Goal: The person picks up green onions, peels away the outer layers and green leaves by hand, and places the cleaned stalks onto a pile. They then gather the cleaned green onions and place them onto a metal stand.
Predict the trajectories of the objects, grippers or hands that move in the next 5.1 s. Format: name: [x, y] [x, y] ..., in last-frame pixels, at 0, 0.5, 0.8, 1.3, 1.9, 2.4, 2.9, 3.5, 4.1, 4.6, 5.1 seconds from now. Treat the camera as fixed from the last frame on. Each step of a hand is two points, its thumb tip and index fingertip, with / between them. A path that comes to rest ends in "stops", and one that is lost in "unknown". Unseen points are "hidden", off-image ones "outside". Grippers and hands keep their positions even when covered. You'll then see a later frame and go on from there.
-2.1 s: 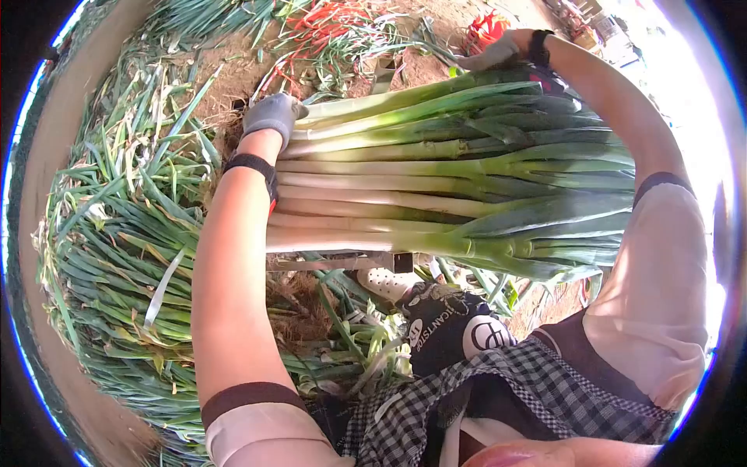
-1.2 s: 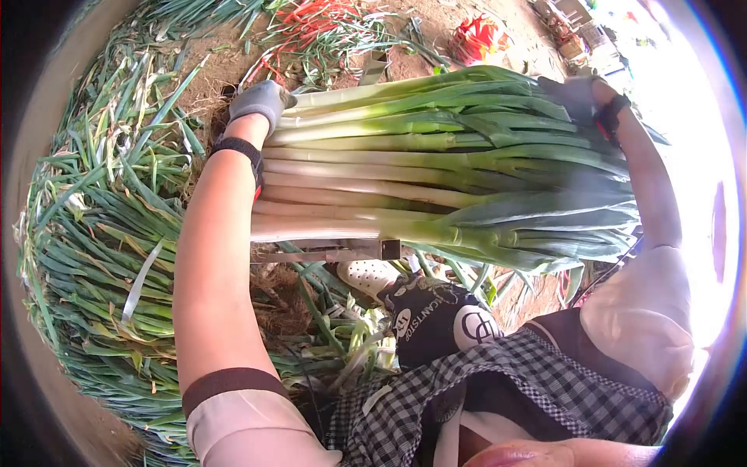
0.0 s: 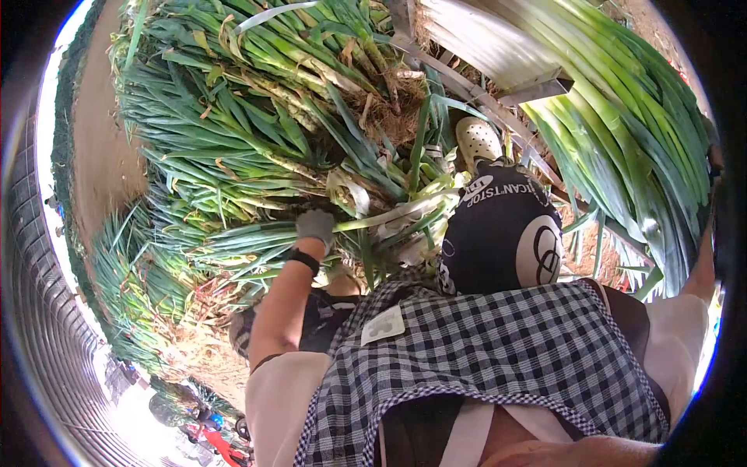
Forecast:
long green onion with white stalk: [327, 230] [271, 233] [84, 240] hidden hidden [644, 33] [638, 34] [641, 41] [630, 38] [641, 43] [629, 33]
left hand: [325, 228]/[325, 227] [270, 241]/[266, 234] [76, 198]/[81, 187] unknown

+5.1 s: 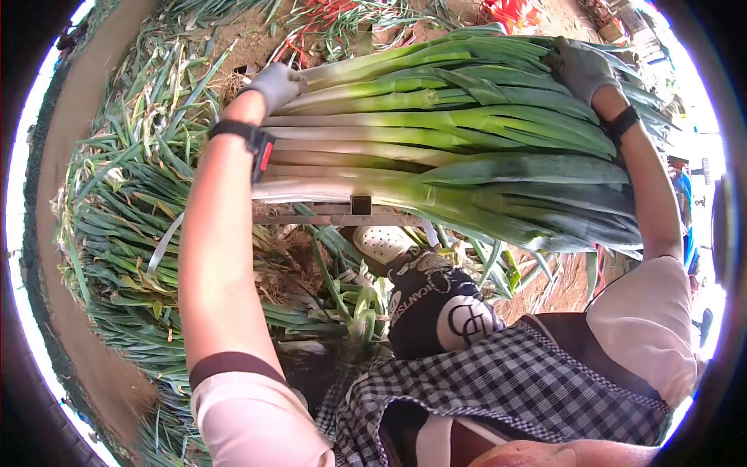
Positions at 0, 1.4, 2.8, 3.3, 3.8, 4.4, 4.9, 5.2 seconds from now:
green onion with curved stalk: hidden hidden [257, 430] [288, 463] outside outside outside outside
left hand: [301, 90]/[299, 82] [210, 386]/[210, 368] [275, 455]/[276, 444] outside outside [354, 444]/[346, 434] outside outside
right hand: [544, 59]/[557, 50] [517, 209]/[500, 146] [297, 438]/[285, 425] [311, 416]/[310, 406] [339, 450]/[327, 436] [343, 462]/[321, 458] [306, 457]/[297, 451] [285, 439]/[279, 430]

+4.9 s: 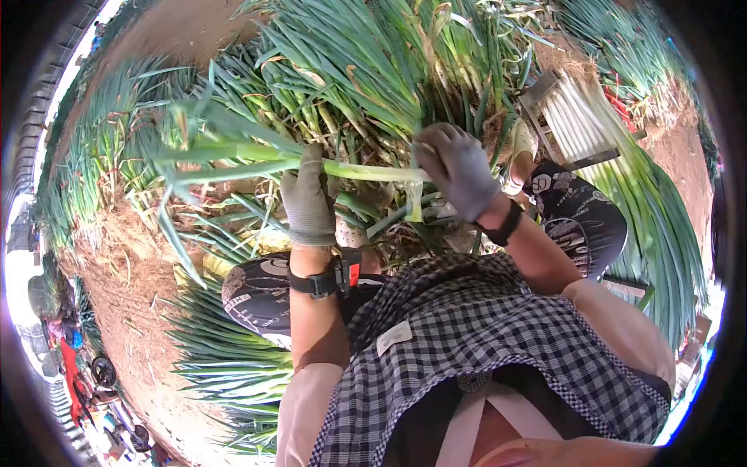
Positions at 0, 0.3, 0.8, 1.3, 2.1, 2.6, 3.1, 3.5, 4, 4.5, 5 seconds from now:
green onion with curved stalk: [321, 167] [322, 176] [307, 178] [276, 206] [285, 201] [253, 203] [246, 204] [250, 200] [282, 189] [299, 181] [259, 194]
green onion with drooping leaves: hidden hidden hidden hidden hidden hidden [357, 105] [342, 72] [308, 166] [328, 174] [291, 182]
left hand: [312, 150]/[328, 158] [321, 160]/[334, 171] [293, 168]/[305, 161] [218, 197]/[234, 188] [226, 194]/[239, 186] [196, 201]/[195, 177] [247, 177]/[256, 173] [260, 176]/[266, 170] [294, 162]/[299, 161] [320, 163]/[319, 161] [267, 170]/[258, 172]
right hand: [414, 155]/[415, 143] [358, 147]/[363, 140] [380, 152]/[379, 158] [468, 144]/[454, 131] [500, 256]/[495, 258] [477, 224]/[468, 205] [342, 128]/[358, 122] [339, 79]/[343, 85] [373, 192]/[362, 194] [353, 187]/[353, 171] [446, 202]/[448, 179]

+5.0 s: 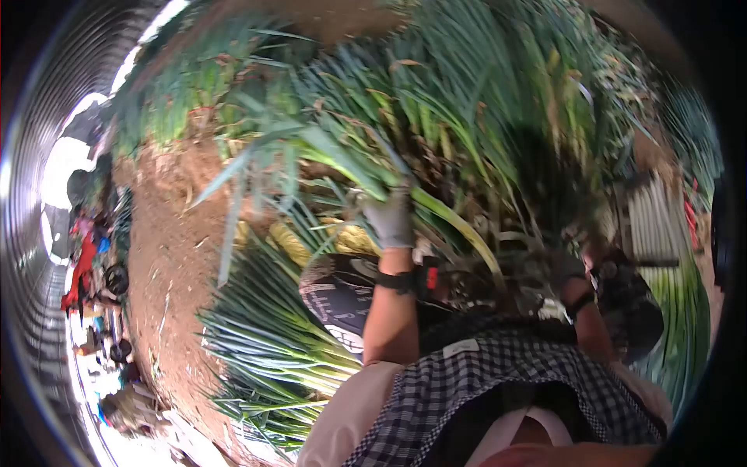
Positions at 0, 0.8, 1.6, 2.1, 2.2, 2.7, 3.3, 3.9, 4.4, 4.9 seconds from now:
green onion with curved stalk: [383, 195] [412, 198] [388, 212] [442, 214] [440, 215] [438, 215] [447, 219] [453, 226] [466, 229] [411, 209]
green onion with drooping leaves: [418, 196] [426, 182] [472, 157] [460, 205] [459, 205] [459, 206] [469, 211] [478, 221] [486, 221] [439, 207]
left hand: [401, 176]/[388, 174] [418, 173]/[419, 173] [402, 183]/[406, 185] [461, 194]/[456, 185] [461, 193]/[454, 186] [456, 192]/[448, 183] [463, 204]/[461, 198] [469, 212]/[474, 201] [483, 207]/[483, 199] [389, 175]/[401, 177]
right hand: [534, 262]/[540, 242] [464, 228]/[460, 226] [508, 200]/[501, 196] [490, 232]/[494, 233] [480, 227]/[486, 225] [479, 223]/[480, 216] [535, 254]/[539, 251] [535, 273]/[530, 273] [513, 236]/[499, 223] [533, 296]/[530, 284]

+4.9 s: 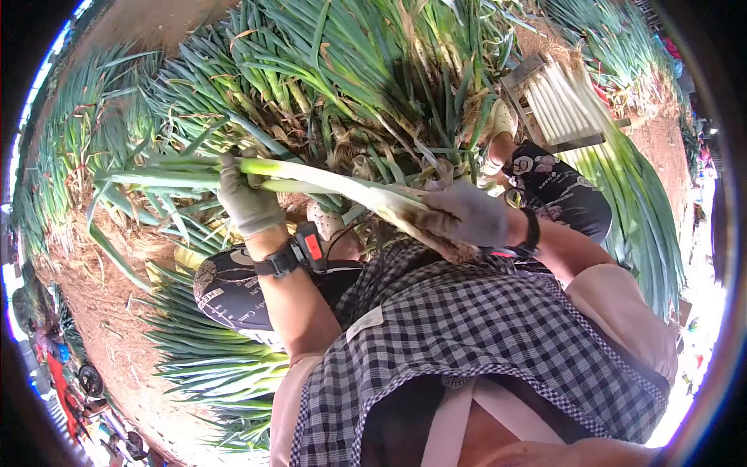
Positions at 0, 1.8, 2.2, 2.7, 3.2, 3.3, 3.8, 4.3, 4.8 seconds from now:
green onion with curved stalk: [257, 182] [223, 197] [236, 197] [257, 183] [253, 189] [255, 191] [277, 185] [243, 214] [215, 224]
green onion with drooping leaves: [274, 168] [229, 175] [253, 171] [261, 176] [260, 178] [262, 180] [282, 171] [242, 203] [218, 215]
thick leafy green onion: hidden hidden hidden hidden [386, 100] [388, 100] [353, 56] [258, 183] [241, 193]
left hand: [220, 157]/[234, 155] [181, 178]/[190, 168] [198, 167]/[217, 147] [238, 178]/[245, 176] [245, 168]/[252, 169] [248, 171]/[253, 168] [273, 149]/[282, 162] [250, 187]/[241, 175] [226, 187]/[207, 174]
right hand: [425, 224]/[421, 209] [484, 122]/[484, 117] [335, 203]/[329, 162] [360, 115]/[359, 116] [406, 112]/[414, 111] [408, 120]/[417, 117] [372, 84]/[378, 68] [292, 202]/[293, 175] [417, 213]/[405, 217]

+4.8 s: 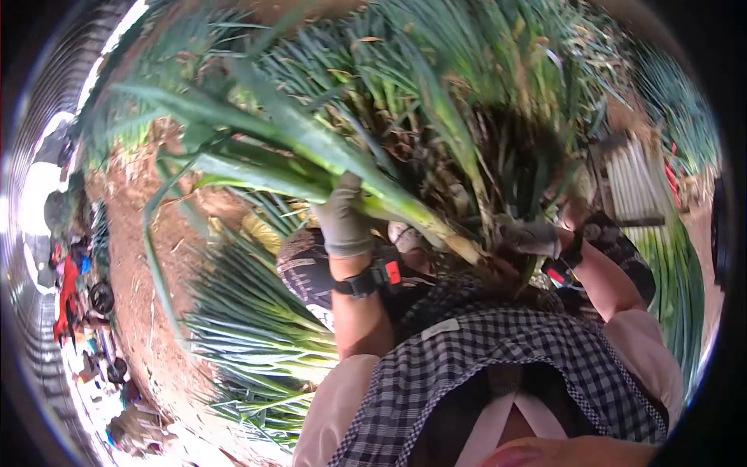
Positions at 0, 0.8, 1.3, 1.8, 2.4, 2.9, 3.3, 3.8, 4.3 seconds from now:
green onion with curved stalk: [338, 200] [367, 218] [419, 200] [414, 195] [432, 197] [432, 199] [446, 207] [447, 203] [437, 202]
green onion with drooping leaves: [344, 193] [396, 194] [426, 196] [424, 192] [444, 195] [443, 197] [457, 205] [459, 201] [450, 200]
thick leafy green onion: [373, 181] [402, 224] [459, 191] [444, 187] [466, 192] [462, 195] [467, 199] [477, 192] [471, 190]
left hand: [362, 170]/[344, 152] [307, 222]/[304, 195] [436, 171]/[414, 151] [436, 168]/[426, 163] [455, 183]/[451, 167] [451, 195]/[451, 181] [464, 211]/[466, 189] [464, 190]/[464, 190] [453, 192]/[454, 192]
right hand: [500, 249]/[488, 251] [537, 196]/[542, 196] [473, 215]/[476, 190] [500, 226]/[504, 215] [488, 214]/[488, 203] [482, 189]/[484, 198] [480, 213]/[465, 228] [509, 215]/[503, 212] [497, 211]/[491, 207]

